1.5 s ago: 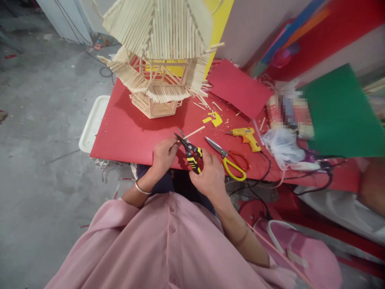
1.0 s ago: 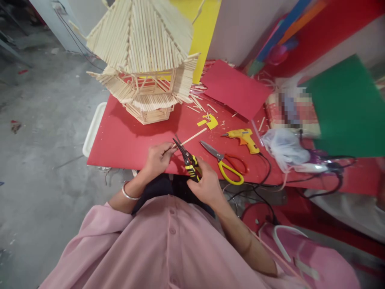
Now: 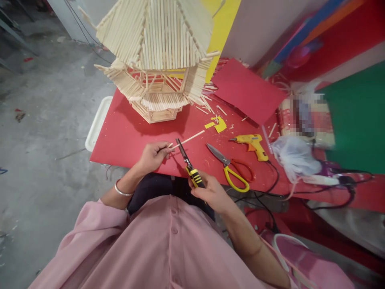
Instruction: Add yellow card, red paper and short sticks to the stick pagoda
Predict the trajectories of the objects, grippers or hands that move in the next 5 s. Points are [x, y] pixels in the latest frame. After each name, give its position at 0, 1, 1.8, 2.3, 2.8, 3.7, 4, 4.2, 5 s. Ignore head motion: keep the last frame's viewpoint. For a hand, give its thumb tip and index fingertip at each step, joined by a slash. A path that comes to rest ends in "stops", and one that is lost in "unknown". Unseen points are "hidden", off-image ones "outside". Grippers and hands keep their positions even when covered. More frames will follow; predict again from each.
black and yellow snips: [189, 166] [185, 157] stops
scissors with yellow and red handles: [227, 162] [227, 163] [208, 162] [201, 163] [197, 163] [236, 169] stops
wooden stick: [186, 141] [175, 146] [187, 147] [183, 148] [180, 148] [162, 139] [162, 135] [158, 131] hidden
left hand: [176, 147]/[170, 156] [182, 147]/[180, 150] [196, 149]/[195, 151] [189, 150]/[188, 155] [184, 149]/[183, 153] [168, 137]/[166, 138] [168, 135]/[165, 137] [164, 131]/[162, 131] [160, 126]/[161, 124]
right hand: [193, 192]/[186, 181] [228, 169]/[231, 159] [204, 169]/[210, 150] [198, 170]/[202, 152] [192, 171]/[199, 155] [246, 170]/[245, 163] [172, 143]/[175, 141] [169, 132]/[169, 132] [168, 121]/[168, 121]

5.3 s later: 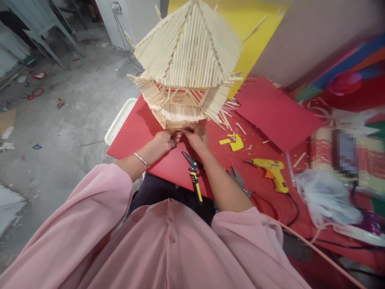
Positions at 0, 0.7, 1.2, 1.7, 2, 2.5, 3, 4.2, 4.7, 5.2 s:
left hand: [175, 131]/[179, 128] [176, 130]/[179, 129] [175, 131]/[179, 129] [177, 129]/[180, 127] [177, 127]/[180, 127] [174, 133]/[174, 135] [175, 129]/[178, 126] [171, 132]/[174, 132] stops

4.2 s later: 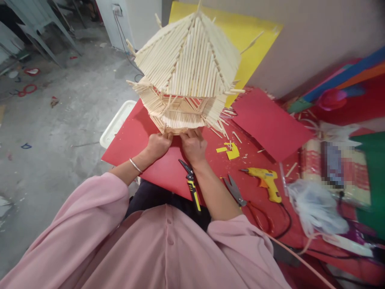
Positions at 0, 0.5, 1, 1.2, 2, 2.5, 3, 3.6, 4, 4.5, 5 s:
left hand: [169, 138]/[171, 138] [168, 137]/[169, 135] [168, 136]/[168, 138] [167, 136]/[168, 137] [168, 135]/[168, 136] [169, 134]/[168, 136] [168, 136]/[168, 136] [167, 137]/[167, 137] [170, 142]/[168, 145] [172, 145]/[174, 148] [179, 152]/[175, 152]
right hand: [183, 135]/[179, 137] [181, 134]/[180, 135] [182, 134]/[180, 137] [181, 134]/[180, 137] [182, 133]/[179, 136] [182, 134]/[181, 134] [184, 135]/[182, 133] [191, 145]/[189, 143] [230, 185]/[228, 181] [203, 161]/[201, 159] [189, 156]/[188, 157]

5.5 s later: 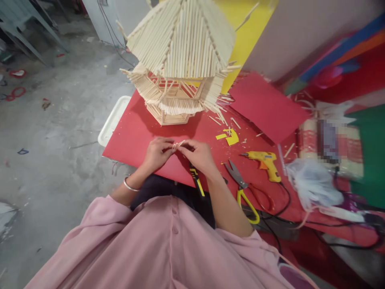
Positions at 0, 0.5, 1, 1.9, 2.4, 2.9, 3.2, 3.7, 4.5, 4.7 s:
black and yellow snips: [194, 173] [194, 173] [194, 173] [194, 173] [194, 173] [194, 173] [194, 173] [194, 173] [194, 165] [204, 167]
left hand: [175, 149]/[176, 149] [174, 150]/[176, 152] [174, 152]/[177, 141] [172, 151]/[176, 145] [175, 150]/[177, 150] [175, 151]/[178, 150] [175, 152]/[179, 152] [172, 152]/[178, 153] [172, 151]/[176, 151] [172, 151]/[175, 153]
right hand: [177, 147]/[176, 146] [174, 153]/[170, 146] [174, 151]/[171, 150] [174, 149]/[172, 148] [188, 150]/[187, 155] [175, 149]/[178, 138] [175, 147]/[175, 147] [174, 151]/[173, 149] [199, 188]/[209, 166] [206, 189]/[213, 165]

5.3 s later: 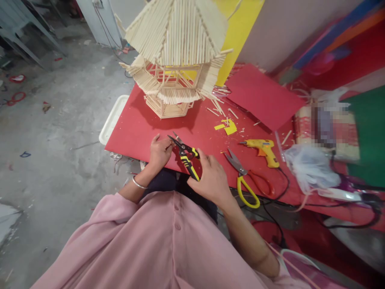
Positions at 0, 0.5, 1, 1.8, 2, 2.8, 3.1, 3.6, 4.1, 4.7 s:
black and yellow snips: [186, 153] [201, 151] [212, 156] [203, 159] [204, 159] [201, 158] [200, 155] [207, 151] [209, 134] [211, 123]
wooden stick: [170, 144] [170, 139] [176, 133] [188, 123] stops
short wooden stick: [172, 142] [172, 141] hidden hidden hidden hidden hidden hidden [174, 142] [162, 138]
cut wooden stick piece: hidden [196, 137] [196, 137] [193, 143] [195, 143] [197, 139] [193, 135] [188, 139] [185, 148] [185, 148]
left hand: [172, 143]/[173, 149] [174, 138]/[176, 140] [195, 133]/[197, 131] [199, 143]/[192, 149] [201, 145]/[194, 149] [192, 137]/[193, 145] [191, 135]/[189, 138] [191, 134]/[184, 143] [173, 143]/[174, 144] [165, 136]/[164, 140]
right hand: [192, 175]/[196, 149] [201, 174]/[211, 149] [210, 179]/[206, 156] [208, 186]/[203, 157] [209, 187]/[205, 157] [195, 179]/[197, 158] [193, 177]/[195, 172] [200, 174]/[200, 162] [205, 145]/[221, 132] [177, 151]/[177, 154]

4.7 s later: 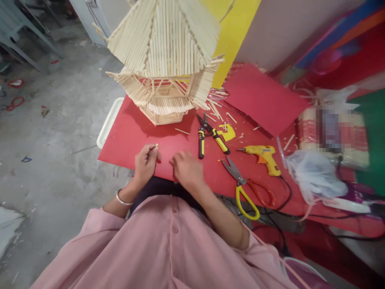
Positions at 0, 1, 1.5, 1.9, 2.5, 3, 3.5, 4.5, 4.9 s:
wooden stick: [182, 131] [174, 137] [175, 140] [176, 141] [178, 142] [179, 145] [186, 131] [186, 137] [181, 144]
short wooden stick: [155, 148] [165, 142] [171, 143] [173, 143] [175, 143] [176, 146] [183, 131] [183, 137] [178, 144]
short wooden stick: hidden hidden hidden hidden hidden hidden [223, 106] [199, 134] [190, 138]
left hand: [158, 147]/[158, 149] [164, 144]/[164, 147] [172, 143]/[173, 147] [175, 147]/[180, 149] [179, 146]/[178, 148] [179, 147]/[180, 147] [187, 135]/[186, 138] [191, 143]/[189, 143] [182, 145]/[185, 147]
right hand: [172, 159]/[173, 162] [178, 134]/[178, 136] [177, 140]/[173, 137] [178, 144]/[176, 143] [221, 118]/[219, 115] [217, 117]/[218, 119] [222, 109]/[221, 109] [193, 140]/[192, 143] [185, 145]/[183, 146]

